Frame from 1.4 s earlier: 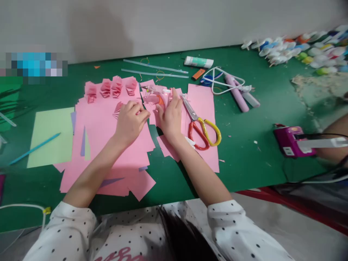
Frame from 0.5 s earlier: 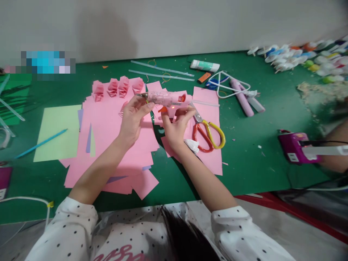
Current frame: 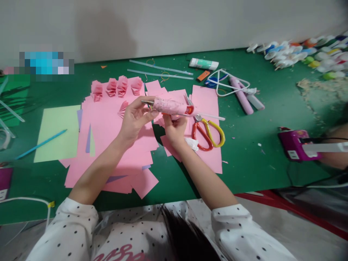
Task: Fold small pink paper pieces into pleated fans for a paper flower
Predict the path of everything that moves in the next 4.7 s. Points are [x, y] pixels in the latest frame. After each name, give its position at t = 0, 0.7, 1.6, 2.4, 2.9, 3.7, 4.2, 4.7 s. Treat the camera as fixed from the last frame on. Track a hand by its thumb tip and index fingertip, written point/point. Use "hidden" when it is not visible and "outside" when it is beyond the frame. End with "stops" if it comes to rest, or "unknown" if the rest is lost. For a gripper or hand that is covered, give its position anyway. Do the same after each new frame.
pink hot glue gun: [171, 107] [175, 121] [170, 125] [171, 121] [171, 122] [167, 117] [173, 101] [170, 103]
left hand: [160, 114]/[157, 101] [161, 141]/[163, 124] [153, 135]/[149, 142] [153, 129]/[149, 137] [158, 133]/[156, 139] [154, 122]/[155, 126] [154, 114]/[153, 122] [157, 106]/[155, 105]
right hand: [164, 111]/[165, 118] [167, 111]/[172, 113] [159, 110]/[166, 118] [159, 108]/[167, 119] [155, 111]/[164, 119] [152, 114]/[160, 120] [155, 110]/[162, 124] [151, 117]/[158, 128]

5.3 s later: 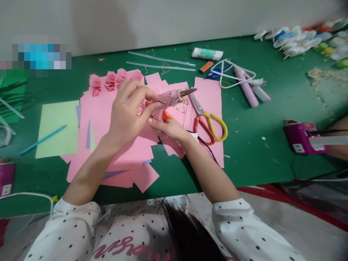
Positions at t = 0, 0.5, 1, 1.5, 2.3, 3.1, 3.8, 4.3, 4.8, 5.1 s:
pink hot glue gun: [166, 100] [168, 99] [176, 90] [177, 89] [172, 92] [170, 94] stops
left hand: [156, 101]/[157, 102] [159, 110]/[158, 110] [130, 64]/[125, 70] [110, 67]/[102, 76] [127, 116]/[123, 102] [125, 116]/[124, 113] [129, 124]/[130, 128] [136, 134]/[133, 135] [133, 131]/[132, 133] [136, 133]/[134, 135]
right hand: [144, 118]/[156, 125] [145, 119]/[158, 124] [164, 98]/[161, 117] [162, 99]/[164, 99] [164, 107]/[162, 95] [134, 116]/[132, 114] [135, 122]/[137, 124] [134, 131]/[137, 132] [133, 134]/[133, 130] [135, 131]/[136, 132]

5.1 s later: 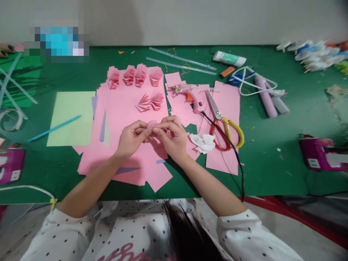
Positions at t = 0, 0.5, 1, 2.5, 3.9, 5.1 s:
right hand: [155, 127]/[153, 128] [181, 113]/[179, 115] [155, 127]/[150, 123] [156, 128]/[154, 129] stops

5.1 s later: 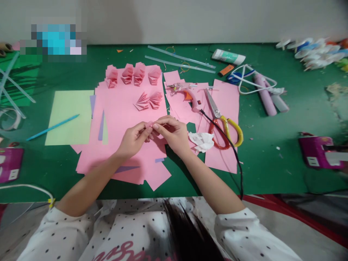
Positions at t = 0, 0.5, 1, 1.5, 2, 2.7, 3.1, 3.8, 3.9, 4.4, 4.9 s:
left hand: [155, 127]/[154, 133] [154, 127]/[153, 139] [154, 128]/[153, 138] [156, 130]/[153, 135] [157, 130]/[152, 135] [155, 128]/[150, 130] [155, 128]/[151, 131] [153, 126]/[150, 128] [154, 127]/[150, 128] [155, 129]/[146, 132] [157, 131]/[152, 131]

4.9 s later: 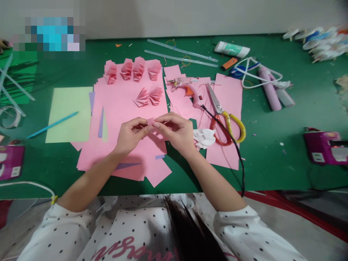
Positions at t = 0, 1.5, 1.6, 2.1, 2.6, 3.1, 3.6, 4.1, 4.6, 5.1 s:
left hand: [157, 128]/[152, 128] [160, 129]/[154, 129] [160, 129]/[153, 129] [151, 123]/[146, 127] [155, 125]/[148, 129] [155, 126]/[151, 126] [151, 124]/[152, 122] [147, 125]/[150, 115] [152, 124]/[149, 126] [150, 124]/[151, 129]
right hand: [153, 124]/[154, 124] [156, 122]/[157, 125] [155, 121]/[158, 126] [162, 117]/[157, 118] [154, 122]/[155, 126] [155, 124]/[156, 126] [151, 126]/[158, 119] [150, 128]/[155, 128] [153, 124]/[153, 125] [154, 125]/[156, 126]

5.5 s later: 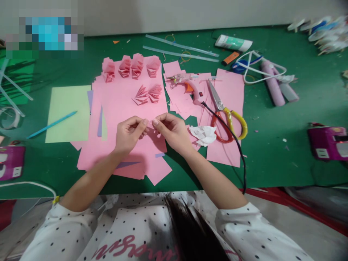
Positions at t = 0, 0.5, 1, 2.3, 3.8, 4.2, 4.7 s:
left hand: [150, 121]/[148, 129] [154, 123]/[149, 129] [156, 124]/[148, 130] [157, 126]/[147, 131] [152, 119]/[144, 123] [157, 126]/[151, 126] [156, 126]/[150, 126]
right hand: [151, 121]/[154, 126] [150, 121]/[154, 126] [150, 122]/[155, 129] [151, 126]/[156, 131] [153, 126]/[144, 115] [155, 119]/[156, 122] [152, 120]/[154, 122]

